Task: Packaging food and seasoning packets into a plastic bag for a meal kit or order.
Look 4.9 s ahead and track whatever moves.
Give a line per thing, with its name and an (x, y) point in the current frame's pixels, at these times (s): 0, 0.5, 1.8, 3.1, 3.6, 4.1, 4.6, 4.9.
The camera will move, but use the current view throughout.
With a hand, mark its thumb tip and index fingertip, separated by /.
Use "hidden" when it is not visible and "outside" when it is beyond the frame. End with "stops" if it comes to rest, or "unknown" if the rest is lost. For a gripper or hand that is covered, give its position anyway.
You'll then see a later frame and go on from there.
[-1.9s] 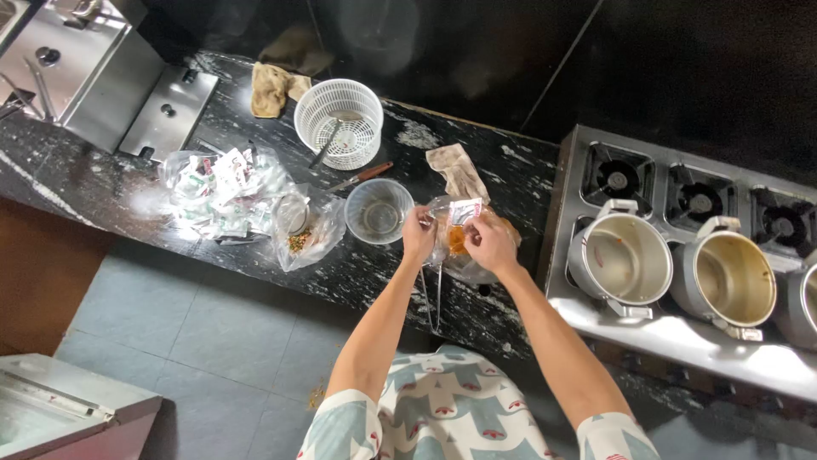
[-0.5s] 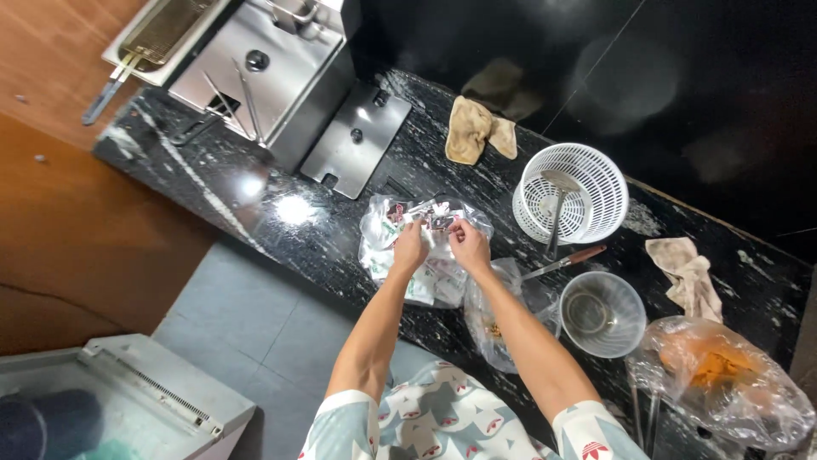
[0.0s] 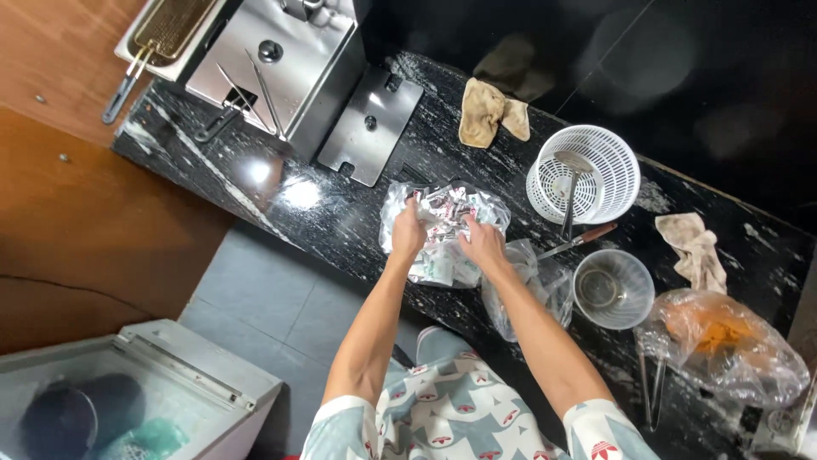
white seasoning packet with green print: hidden (436, 213) (550, 257) (565, 271) (513, 276) (506, 278) (510, 277) (509, 272)
left hand: (424, 218)/(418, 199) (414, 228)/(408, 203) (489, 223)/(484, 212) (570, 280)/(571, 281) (499, 263)/(493, 262) (513, 268)/(503, 261) (520, 269)/(513, 260) (521, 272)/(511, 256)
right hand: (460, 234)/(465, 215) (454, 229)/(450, 217) (557, 255)/(553, 253) (569, 257)/(573, 257) (529, 276)/(533, 275) (515, 286)/(516, 281) stops

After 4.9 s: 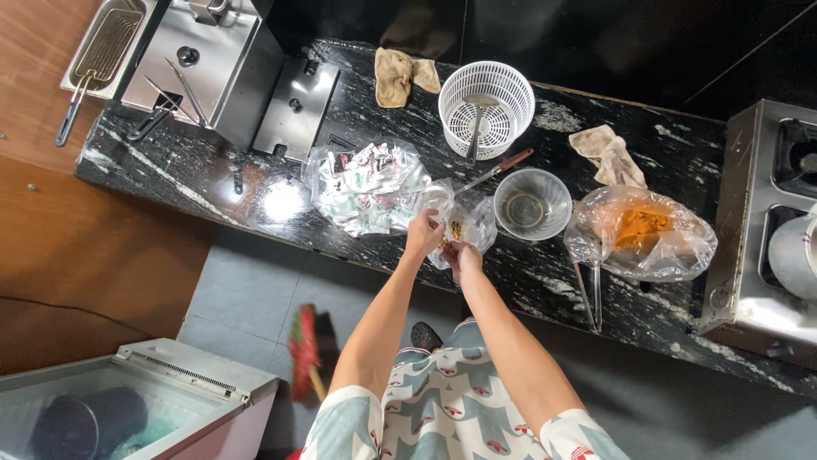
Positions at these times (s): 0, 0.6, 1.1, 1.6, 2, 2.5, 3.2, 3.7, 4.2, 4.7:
white seasoning packet with green print: (442, 227) (439, 221) (437, 223) (434, 223) (430, 220) (436, 216) (423, 230) (337, 221) (298, 223) (311, 216)
left hand: (445, 223)/(436, 211) (440, 226)/(429, 230) (445, 235)/(433, 227) (446, 238)/(427, 230) (438, 233)/(428, 225) (447, 227)/(443, 229) (418, 217)/(417, 221) (329, 216)/(333, 215) (296, 225)/(296, 220) (310, 218)/(311, 214)
right hand: (454, 241)/(452, 240) (449, 237)/(453, 236) (448, 239)/(455, 238) (444, 240)/(451, 239) (442, 241)/(445, 239) (450, 231)/(450, 233) (436, 233)/(443, 233) (350, 230)/(355, 231) (312, 229)/(318, 230) (326, 222)/(332, 223)

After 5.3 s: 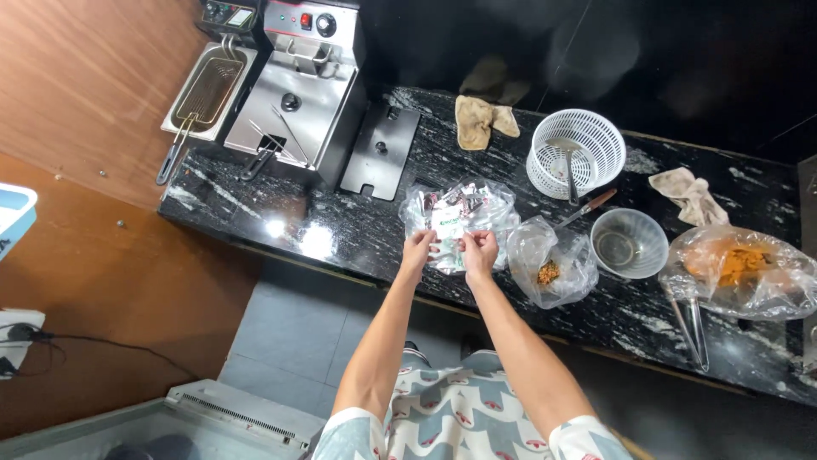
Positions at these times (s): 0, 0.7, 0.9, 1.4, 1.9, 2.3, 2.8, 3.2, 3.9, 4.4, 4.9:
white seasoning packet with green print: (448, 245) (466, 205) (462, 212) (464, 214) hidden hidden hidden hidden hidden hidden hidden
white seasoning packet with green print: hidden hidden hidden hidden (448, 202) (448, 196) (541, 237) (542, 257) (590, 233) (566, 248) (556, 262)
left hand: (434, 232)/(436, 234) (449, 216)/(449, 209) (442, 220)/(437, 201) (450, 218)/(442, 217) (435, 192)/(430, 194) (430, 194)/(430, 195) (477, 225)/(476, 226) (546, 250)/(544, 239) (589, 233)/(592, 232) (550, 240)/(544, 238) (534, 249)/(530, 252)
right hand: (465, 233)/(472, 233) (486, 194)/(486, 190) (477, 197)/(473, 196) (475, 206)/(473, 207) (461, 216)/(462, 203) (470, 195)/(464, 199) (551, 244)/(547, 243) (551, 255)/(547, 249) (595, 227)/(596, 225) (577, 242)/(582, 242) (577, 267)/(573, 257)

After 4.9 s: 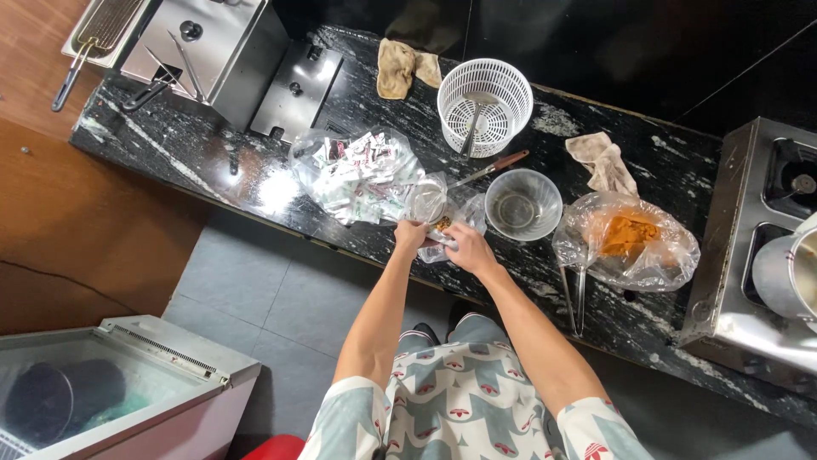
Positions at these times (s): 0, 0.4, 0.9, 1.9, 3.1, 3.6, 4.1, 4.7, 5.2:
white seasoning packet with green print: (440, 238) (438, 230) (443, 230) (461, 213) hidden hidden hidden hidden (500, 210)
dark red seasoning packet: hidden hidden hidden hidden hidden (380, 170) (409, 175) (458, 196) (558, 206)
left hand: (429, 223)/(428, 226) (423, 220)/(426, 228) (431, 237)/(434, 227) (455, 226)/(443, 202) (371, 187)/(353, 178) (369, 172)/(364, 173) (392, 178)/(392, 183) (416, 191)/(415, 195) (503, 210)/(502, 213)
right hand: (447, 244)/(444, 233) (450, 234)/(449, 229) (455, 228)/(453, 225) (472, 224)/(474, 221) (398, 182)/(399, 170) (387, 187)/(391, 174) (419, 173)/(419, 179) (467, 182)/(466, 183) (552, 204)/(553, 209)

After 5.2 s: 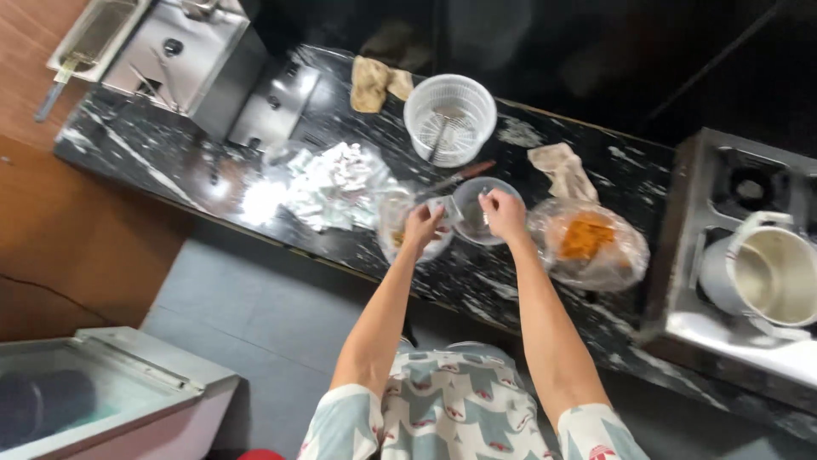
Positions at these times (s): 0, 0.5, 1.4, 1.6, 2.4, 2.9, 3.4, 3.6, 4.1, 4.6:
white seasoning packet with green print: (442, 211) (494, 262) stops
dark red seasoning packet: (486, 204) (533, 246) (532, 260) (535, 266) (580, 252) (571, 237) (551, 235) (551, 230) (559, 226) (559, 225)
left hand: (441, 209)/(442, 213) (494, 229)/(494, 228) (512, 246)/(520, 239) (542, 277)/(545, 251) (571, 250)/(571, 248) (564, 227)/(566, 223) (532, 224)/(526, 223) (535, 217)/(533, 219) (542, 225)/(545, 221) (544, 233)/(550, 218)
right hand: (480, 203)/(482, 208) (537, 232)/(537, 233) (550, 271)/(549, 237) (546, 282)/(538, 252) (589, 249)/(589, 245) (587, 226)/(587, 225) (582, 238)/(575, 230) (575, 241)/(571, 230) (589, 231)/(579, 229) (579, 228)/(579, 224)

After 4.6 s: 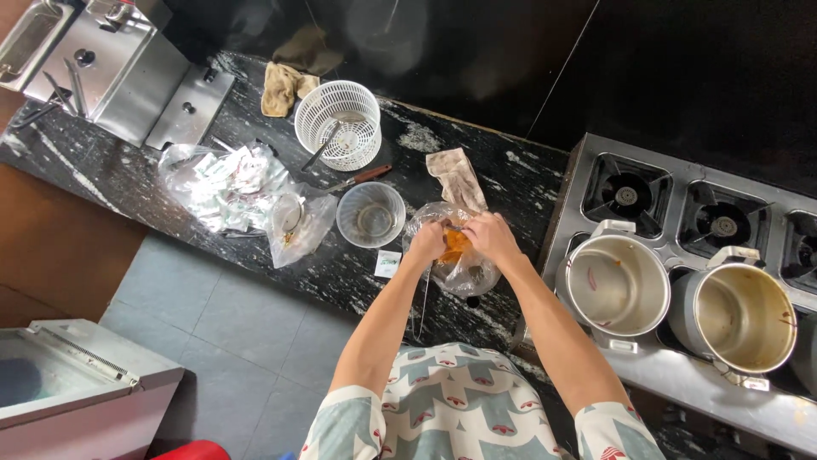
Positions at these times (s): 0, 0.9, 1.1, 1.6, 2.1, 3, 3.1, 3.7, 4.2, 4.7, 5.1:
left hand: (444, 236)/(451, 222) (441, 234)/(445, 227) (440, 234)/(442, 228) stops

